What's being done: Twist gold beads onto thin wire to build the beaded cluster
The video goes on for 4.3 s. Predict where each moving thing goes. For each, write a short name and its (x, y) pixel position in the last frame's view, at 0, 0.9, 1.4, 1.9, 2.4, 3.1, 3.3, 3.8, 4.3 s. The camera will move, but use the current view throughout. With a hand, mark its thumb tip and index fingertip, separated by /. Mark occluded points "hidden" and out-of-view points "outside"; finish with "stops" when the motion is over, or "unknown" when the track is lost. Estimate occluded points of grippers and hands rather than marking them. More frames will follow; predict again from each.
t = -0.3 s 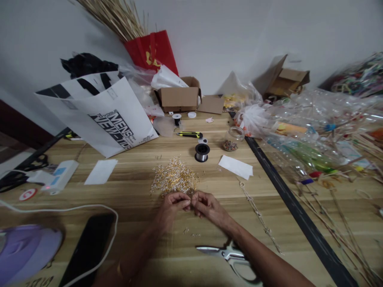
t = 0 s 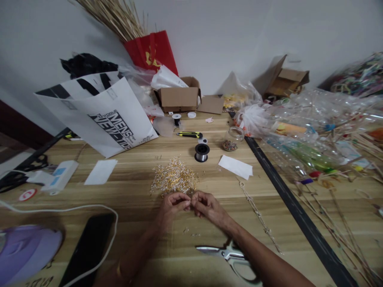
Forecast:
right hand: (191, 201)/(195, 207) (193, 198)/(194, 204) (192, 200)/(193, 204) (190, 202)/(193, 206) (194, 197)/(194, 199) (196, 195)/(197, 199) (196, 195)/(195, 199) (194, 200)/(192, 204) (193, 202)/(190, 207)

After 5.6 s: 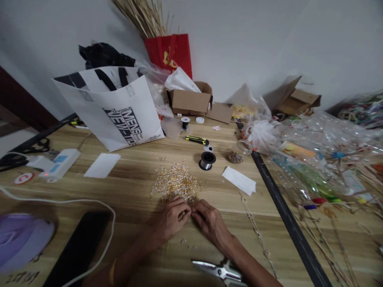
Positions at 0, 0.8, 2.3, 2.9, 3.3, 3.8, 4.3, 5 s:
thin wire with gold beads: (191, 210) (194, 206) (199, 202) (198, 202) (196, 205) stops
left hand: (189, 209)/(190, 216) (191, 201)/(193, 205) (197, 194)/(196, 197) (196, 202)/(193, 200) (194, 206)/(194, 205) (194, 208)/(194, 206) stops
right hand: (194, 213)/(192, 218) (199, 208)/(198, 212) (202, 205)/(203, 209) (202, 205)/(203, 209) (201, 210)/(199, 213) (202, 211)/(199, 212) stops

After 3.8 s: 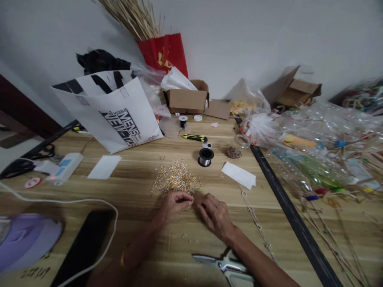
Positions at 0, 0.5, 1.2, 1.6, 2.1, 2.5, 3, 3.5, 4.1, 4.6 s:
left hand: (193, 203)/(193, 201) (193, 205)/(193, 202) (193, 205)/(194, 203) (193, 205)/(194, 204) (193, 204)/(194, 204) (195, 205)/(193, 202) (194, 205)/(193, 202) (193, 202)/(189, 197) (192, 204)/(192, 200) (187, 197)/(192, 197)

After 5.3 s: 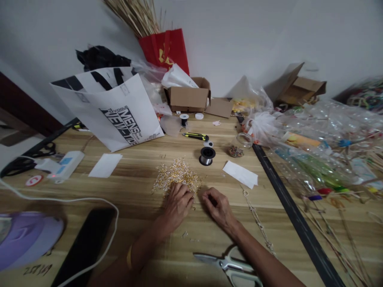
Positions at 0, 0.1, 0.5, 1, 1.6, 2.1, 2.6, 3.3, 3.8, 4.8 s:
left hand: (194, 199)/(195, 201) (194, 198)/(195, 199) (193, 196)/(195, 199) (193, 196)/(193, 199) (191, 194)/(192, 197) (190, 193)/(193, 195) (194, 201)/(196, 201) (190, 199)/(193, 200) (195, 201)/(194, 205) (187, 194)/(190, 196)
right hand: (205, 197)/(204, 201) (205, 197)/(204, 201) (205, 197)/(205, 201) (205, 197)/(204, 201) (205, 197)/(204, 201) (205, 197)/(204, 201) (203, 207)/(197, 204) (203, 203)/(202, 204) (203, 202)/(203, 204) (205, 199)/(203, 201)

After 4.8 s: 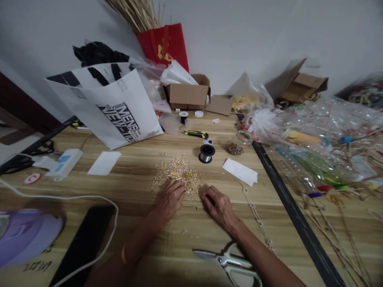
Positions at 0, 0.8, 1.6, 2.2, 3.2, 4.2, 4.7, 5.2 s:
left hand: (186, 191)/(189, 193) (181, 184)/(183, 186) (184, 186)/(188, 188) (188, 189)/(190, 192) (179, 181)/(180, 182) (179, 184)/(183, 184) (187, 187)/(189, 189) (193, 193)/(194, 196)

